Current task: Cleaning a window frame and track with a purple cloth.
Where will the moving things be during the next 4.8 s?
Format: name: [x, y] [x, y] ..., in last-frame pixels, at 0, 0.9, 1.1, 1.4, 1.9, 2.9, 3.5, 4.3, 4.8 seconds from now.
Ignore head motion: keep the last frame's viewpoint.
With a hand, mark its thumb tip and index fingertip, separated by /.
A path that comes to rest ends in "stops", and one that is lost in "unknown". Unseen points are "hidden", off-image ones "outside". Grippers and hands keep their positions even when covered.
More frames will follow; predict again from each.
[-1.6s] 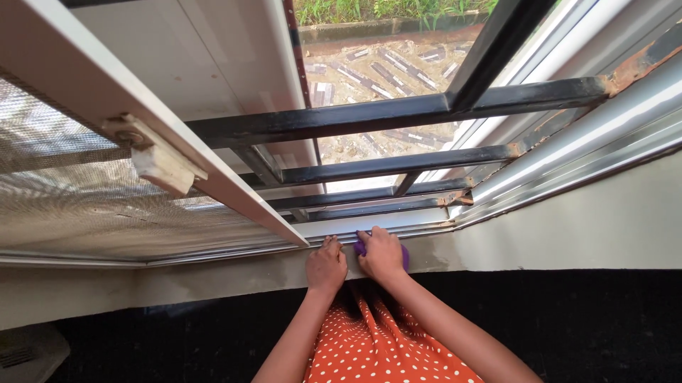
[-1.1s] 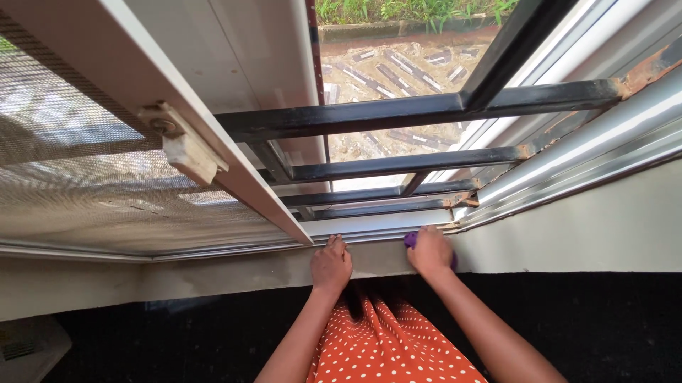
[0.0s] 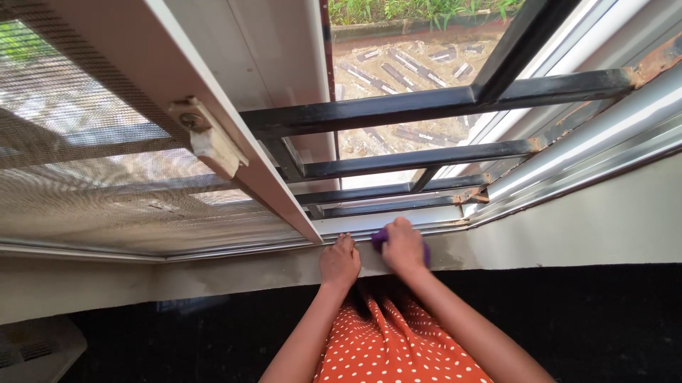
purple cloth: [400, 247] [395, 239] [407, 241] [389, 243] [400, 239] [382, 232] [377, 240] [387, 245] [412, 237]
left hand: [353, 248]/[352, 242] [351, 248]/[352, 244] [352, 249]/[351, 242] [353, 249]/[352, 244] [351, 251]/[350, 245] [347, 252]/[346, 240] [339, 250]/[339, 241] [341, 262]/[338, 257] [349, 264]/[348, 254]
right hand: [387, 242]/[387, 228] [399, 240]/[397, 222] [398, 237]/[401, 224] [373, 242]/[369, 224] [375, 241]/[380, 223] [374, 241]/[373, 222] [344, 239]/[344, 232] [364, 247]/[366, 236] [413, 220]/[430, 212]

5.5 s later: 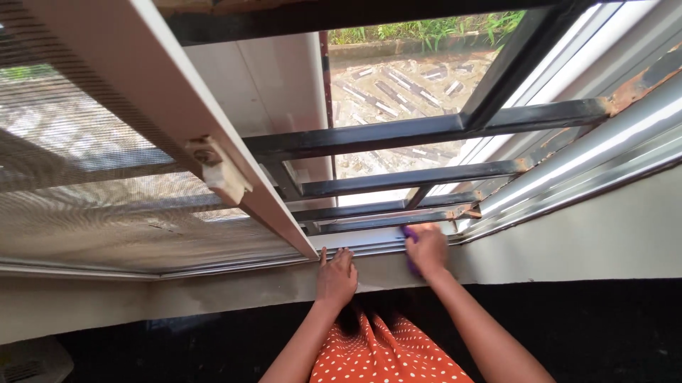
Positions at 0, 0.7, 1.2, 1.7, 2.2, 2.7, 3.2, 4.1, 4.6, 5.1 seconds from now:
purple cloth: [413, 248] [414, 244] [369, 242] [388, 245] [415, 239] [414, 241] [377, 245] [424, 242] [381, 254] [396, 249]
left hand: [352, 266]/[351, 252] [360, 268]/[354, 242] [358, 265]/[354, 243] [360, 272]/[364, 246] [359, 280]/[364, 251] [361, 280]/[363, 252] [363, 272]/[361, 248] [360, 268]/[362, 246] [359, 275]/[362, 247] [358, 280]/[360, 255]
right hand: [406, 239]/[405, 226] [410, 231]/[425, 233] [371, 256]/[368, 232] [386, 245]/[390, 235] [410, 240]/[413, 226] [410, 245]/[408, 227] [369, 253]/[365, 232] [419, 257]/[414, 244] [376, 259]/[373, 244] [393, 259]/[385, 243]

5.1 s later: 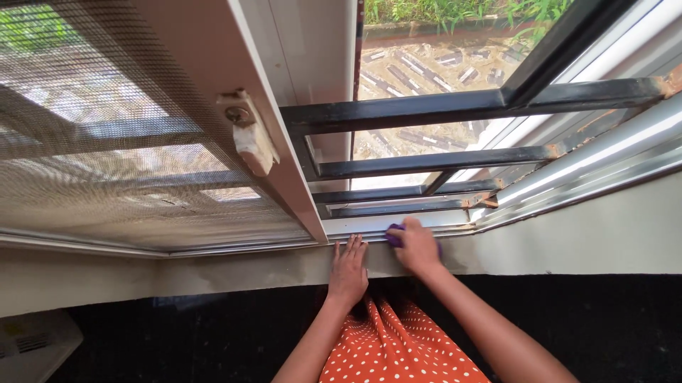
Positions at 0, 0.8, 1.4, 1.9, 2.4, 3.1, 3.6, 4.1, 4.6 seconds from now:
purple cloth: [401, 237] [396, 250] [436, 246] [375, 244] [438, 254] [423, 252] [371, 246] [426, 250] [402, 244]
left hand: [362, 268]/[364, 243] [357, 262]/[360, 247] [361, 254]/[360, 242] [358, 251]/[358, 244] [353, 257]/[356, 250] [368, 258]/[367, 254] [363, 253]/[362, 252] stops
right hand: [398, 247]/[390, 231] [385, 245]/[386, 237] [418, 233]/[417, 228] [371, 247]/[372, 235] [423, 239]/[426, 228] [417, 244]/[411, 236] [372, 249]/[369, 239] [421, 237]/[423, 233] [402, 248]/[397, 236]

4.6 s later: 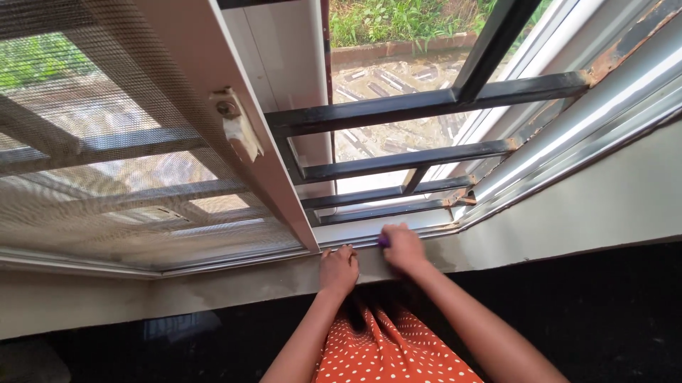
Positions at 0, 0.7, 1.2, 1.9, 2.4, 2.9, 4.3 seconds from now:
purple cloth: [390, 245] [398, 250] [419, 246] [399, 250] [373, 244] [408, 251] [393, 251]
left hand: [353, 256]/[354, 252] [351, 257]/[353, 250] [353, 260]/[353, 250] [332, 264]/[338, 248] [333, 264]/[338, 252] stops
right hand: [390, 249]/[385, 237] [384, 251]/[381, 236] [416, 237]/[416, 228] [397, 239]/[398, 226] [373, 247]/[371, 233] [399, 239]/[399, 226] [386, 239]/[388, 232]

